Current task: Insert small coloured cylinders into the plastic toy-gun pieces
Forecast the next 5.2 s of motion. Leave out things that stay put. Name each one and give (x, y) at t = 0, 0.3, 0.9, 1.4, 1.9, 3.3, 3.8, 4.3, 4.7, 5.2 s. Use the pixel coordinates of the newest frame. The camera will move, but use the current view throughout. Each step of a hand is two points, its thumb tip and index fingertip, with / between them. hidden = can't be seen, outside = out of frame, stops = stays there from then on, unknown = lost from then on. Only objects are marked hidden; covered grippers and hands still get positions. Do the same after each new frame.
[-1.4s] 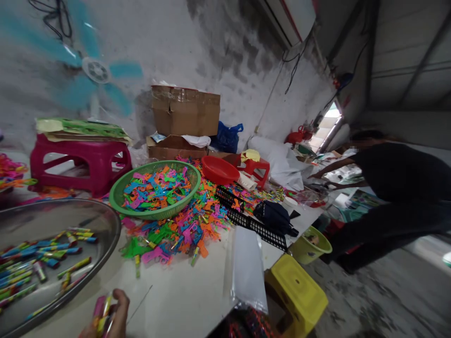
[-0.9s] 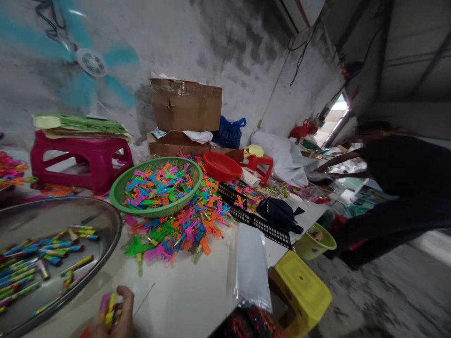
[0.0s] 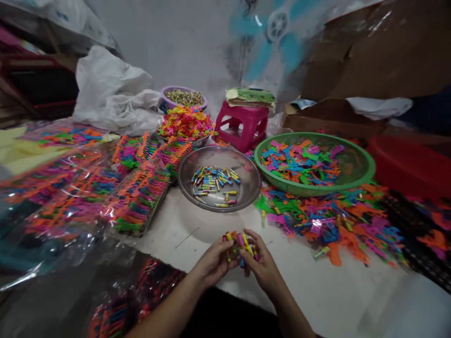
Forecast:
bunch of small coloured cylinders: (240, 246) (237, 245) (232, 249) (233, 262) (235, 249) (230, 259) (214, 240) (215, 239) (215, 238) (204, 234)
left hand: (234, 243)/(239, 236) (235, 240)/(241, 238) (238, 242)/(241, 237) (247, 269)/(251, 265) (238, 242)/(238, 232) (237, 254)/(239, 249) (223, 236)/(221, 235) (229, 239)/(227, 235) (228, 237)/(225, 235) (215, 234)/(214, 229)
right hand: (243, 248)/(245, 230) (240, 246)/(241, 228) (243, 245)/(241, 234) (240, 255)/(236, 254) (252, 235)/(250, 237) (242, 261)/(234, 243) (240, 242)/(238, 232) (243, 235)/(239, 232) (242, 237)/(237, 234) (238, 236)/(238, 234)

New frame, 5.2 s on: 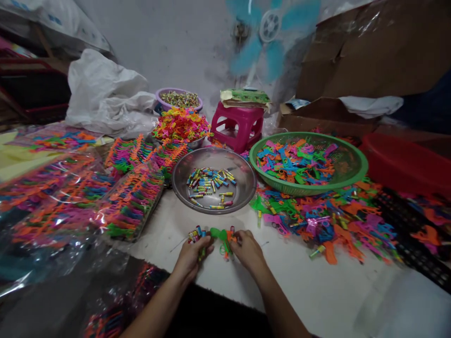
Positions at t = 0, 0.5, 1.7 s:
bunch of small coloured cylinders: (198, 238) (205, 243) (218, 247)
green and orange toy gun: (223, 237) (230, 234) (243, 245)
left hand: (209, 237)/(208, 232) (220, 243)/(219, 240) (232, 250)/(229, 249)
right hand: (233, 239)/(233, 236) (238, 225)/(239, 232) (247, 242)/(248, 230)

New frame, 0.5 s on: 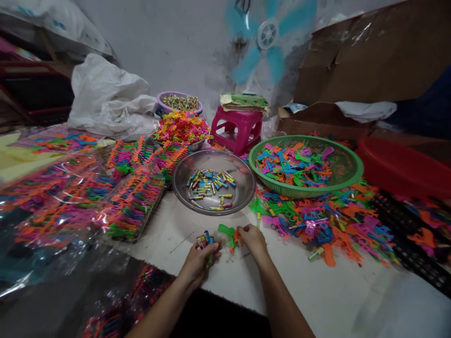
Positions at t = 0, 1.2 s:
bunch of small coloured cylinders: (205, 243) (218, 247)
green and orange toy gun: (230, 234) (242, 243)
left hand: (219, 243)/(219, 240) (231, 250)/(229, 249)
right hand: (237, 226)/(239, 233) (246, 242)/(247, 230)

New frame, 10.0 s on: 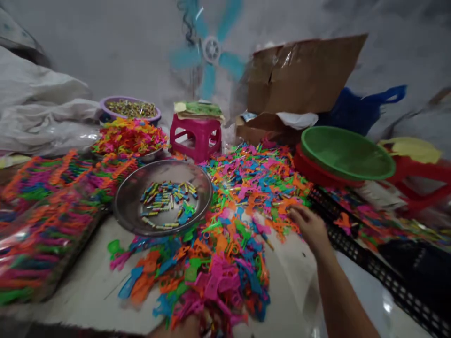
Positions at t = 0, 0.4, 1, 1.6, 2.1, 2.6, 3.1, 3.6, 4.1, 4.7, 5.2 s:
bunch of small coloured cylinders: hidden (211, 286) (184, 264) (169, 299) (176, 297) (174, 299) (177, 295) (172, 298) outside (164, 337) outside
pink and blue toy gun: hidden hidden hidden (228, 268) (237, 273) (235, 274) (204, 290) (198, 300) (193, 318) (191, 305) (181, 319)
heap of colourful toy-gun pieces: (201, 272) (189, 260) (174, 233) stops
right hand: (294, 211)/(292, 207) (232, 256)/(237, 240) (205, 243)/(212, 228) (232, 261)/(239, 249) (240, 270)/(242, 265) (242, 270)/(243, 266) (210, 292)/(216, 290) (206, 305)/(195, 292) (200, 311)/(190, 328) (200, 305)/(195, 325) (192, 317)/(181, 329)

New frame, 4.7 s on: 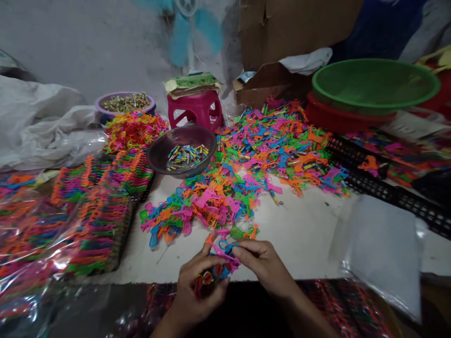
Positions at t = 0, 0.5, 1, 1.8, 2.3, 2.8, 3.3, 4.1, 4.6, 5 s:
bunch of small coloured cylinders: (210, 276) (221, 296) (220, 303) (214, 285) (215, 259) (209, 258) (217, 260) (213, 250) (218, 253) (221, 257)
pink and blue toy gun: (225, 253) (220, 262) (215, 261) (233, 255) (238, 249) (233, 231) (235, 225) hidden hidden hidden
green toy gun with orange barrel: (244, 232) (244, 232) (244, 232) (244, 232) hidden hidden hidden (235, 252) (243, 236) (241, 246)
left hand: (223, 278)/(229, 265) (224, 287)/(232, 271) (224, 289)/(234, 276) (215, 280)/(224, 266) (229, 263)/(228, 269) (224, 258)/(223, 250) (229, 258)/(230, 250) (224, 244)/(226, 249) (227, 251)/(227, 242) (231, 258)/(233, 250)
right hand: (233, 250)/(233, 264) (228, 258)/(221, 268) (222, 268)/(217, 269) (237, 255)/(234, 265) (245, 254)/(233, 244) (232, 237)/(231, 244) (236, 233)/(235, 238) (238, 243)/(240, 238) (243, 230)/(243, 235) (240, 236)/(242, 242)

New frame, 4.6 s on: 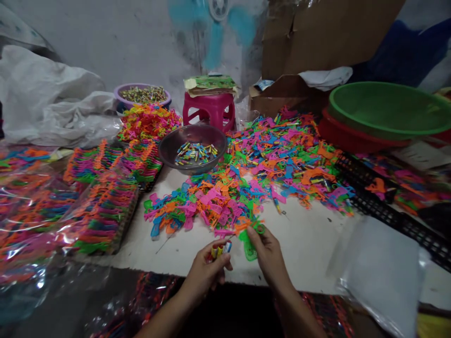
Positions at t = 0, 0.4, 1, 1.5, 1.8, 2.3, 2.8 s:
bunch of small coloured cylinders: (219, 252) (222, 256) (215, 253) (205, 255) (215, 255) (220, 249) (220, 254)
green toy gun with orange barrel: (247, 238) (245, 247) (268, 218) hidden hidden hidden hidden
left hand: (229, 251)/(228, 242) (232, 257)/(234, 251) (226, 246)/(230, 245) (218, 239)/(220, 240) (224, 239)/(229, 242) (231, 248)/(231, 238) (233, 254)/(231, 247)
right hand: (248, 232)/(246, 237) (244, 237)/(245, 244) (280, 212)/(271, 218) (251, 213)/(248, 202) (255, 236)/(244, 238) (242, 233)/(237, 234) (239, 238)/(240, 246)

